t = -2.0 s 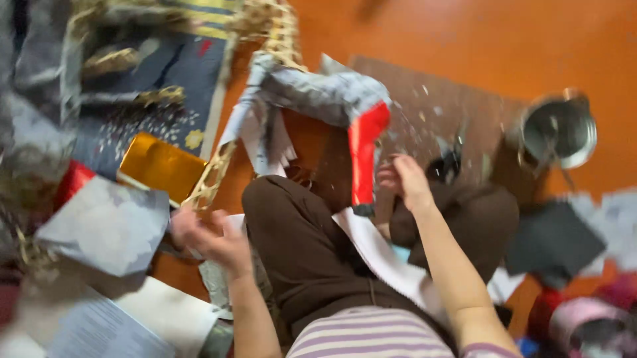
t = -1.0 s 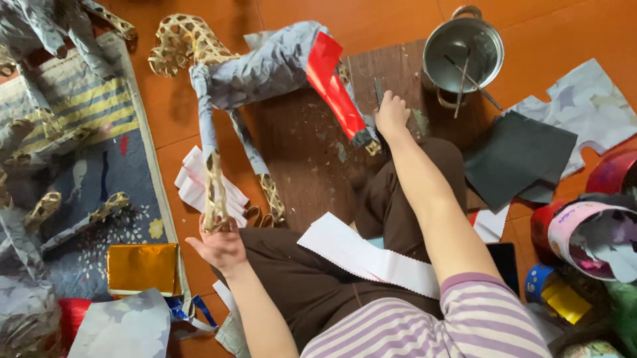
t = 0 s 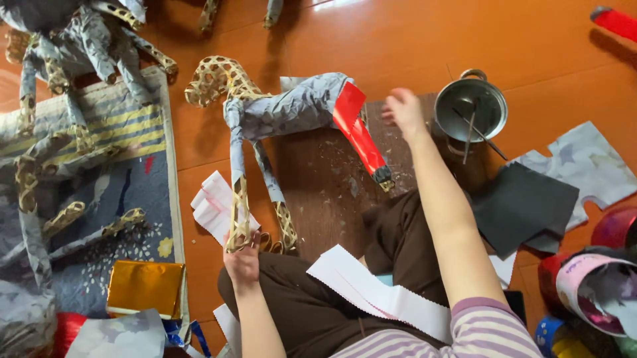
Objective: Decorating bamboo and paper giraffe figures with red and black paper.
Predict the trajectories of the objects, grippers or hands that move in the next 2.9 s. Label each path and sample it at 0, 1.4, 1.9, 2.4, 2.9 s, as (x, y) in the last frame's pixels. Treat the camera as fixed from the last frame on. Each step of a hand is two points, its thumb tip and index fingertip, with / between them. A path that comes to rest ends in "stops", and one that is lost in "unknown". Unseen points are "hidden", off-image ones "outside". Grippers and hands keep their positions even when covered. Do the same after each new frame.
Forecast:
left hand: (223, 237)/(234, 229) (368, 170)/(363, 163) (363, 186)/(355, 170) (359, 191)/(353, 175) (353, 196)/(343, 178)
right hand: (394, 97)/(400, 87) (364, 105)/(365, 111) (364, 112)/(364, 118) (365, 108)/(366, 103) (369, 83)/(361, 80)

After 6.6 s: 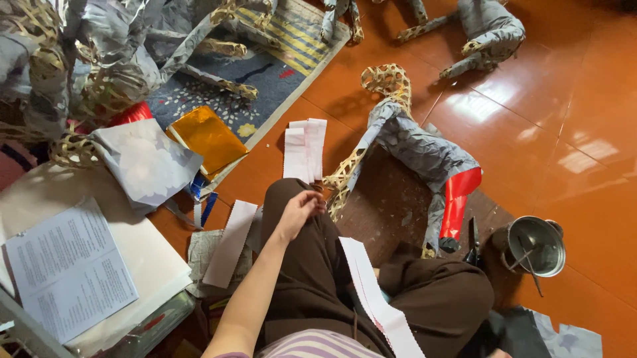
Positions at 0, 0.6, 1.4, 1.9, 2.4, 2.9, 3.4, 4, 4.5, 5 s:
black paper square: hidden (397, 251) (438, 247) (411, 255) (331, 266) (333, 261) (342, 224) (360, 225) (359, 215) (340, 225)
creased black paper sheets: hidden (427, 213) (284, 190) (219, 183) stops
left hand: (315, 200)/(322, 198) (371, 261)/(375, 262) (262, 195)/(265, 192) (259, 228)/(273, 243) (322, 243)/(329, 246) (306, 231)/(315, 232) (305, 209)/(310, 196) (345, 196)/(346, 185) (326, 238)/(335, 242) (321, 216)/(309, 199)

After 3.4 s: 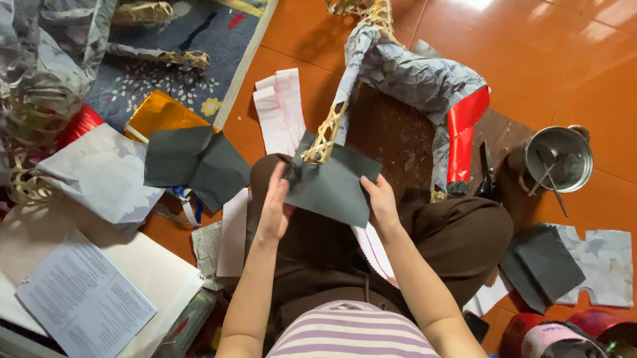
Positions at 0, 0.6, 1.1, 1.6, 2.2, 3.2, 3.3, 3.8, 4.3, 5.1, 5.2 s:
bamboo and paper giraffe with a red leg: (418, 82) (410, 75) (423, 85) (423, 85) (423, 85) (418, 94) (413, 95) (405, 94) (398, 90) stops
black paper square: (331, 182) (356, 171) (349, 166) (331, 183) (311, 169) (320, 172) (322, 179) (332, 183) (334, 176) (321, 175) (321, 176)
white-backed paper strip with zigzag edge: (376, 254) (376, 254) (376, 254) (376, 254) (376, 254) (376, 254) (376, 254) (376, 254) (376, 254) (367, 249) (360, 248)
left hand: (284, 179)/(288, 161) (326, 154)/(323, 140) (318, 200)/(329, 200) (305, 181)/(289, 163) (288, 161)/(301, 158) (327, 150)/(310, 131) (331, 153)/(316, 131) (337, 165)/(327, 137) (345, 166)/(335, 148) (338, 167)/(332, 154) (337, 167)/(332, 155)
right hand: (362, 176)/(358, 169) (375, 181)/(380, 185) (355, 190)/(350, 183) (353, 198)/(351, 187) (355, 198)/(373, 165) (328, 154)/(333, 156) (328, 155)/(331, 157) (330, 218)/(327, 213) (342, 177)/(344, 169) (364, 215)/(370, 212) (359, 237)/(372, 230)

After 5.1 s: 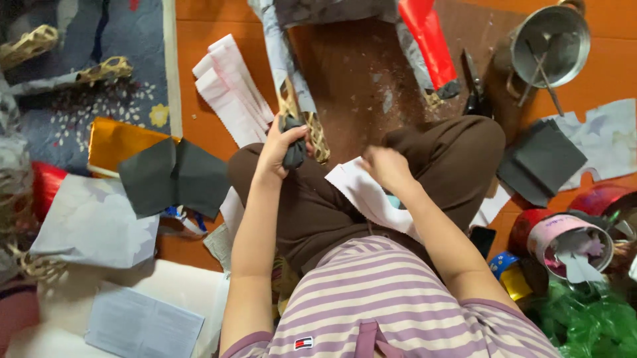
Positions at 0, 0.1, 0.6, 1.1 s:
bamboo and paper giraffe with a red leg: (333, 10) (335, 7) outside outside
white-backed paper strip with zigzag edge: (368, 197) (365, 195) (370, 202) (399, 175)
right hand: (355, 163)/(362, 155) (360, 184)/(372, 171) (356, 189)/(357, 164) (396, 150)/(392, 144)

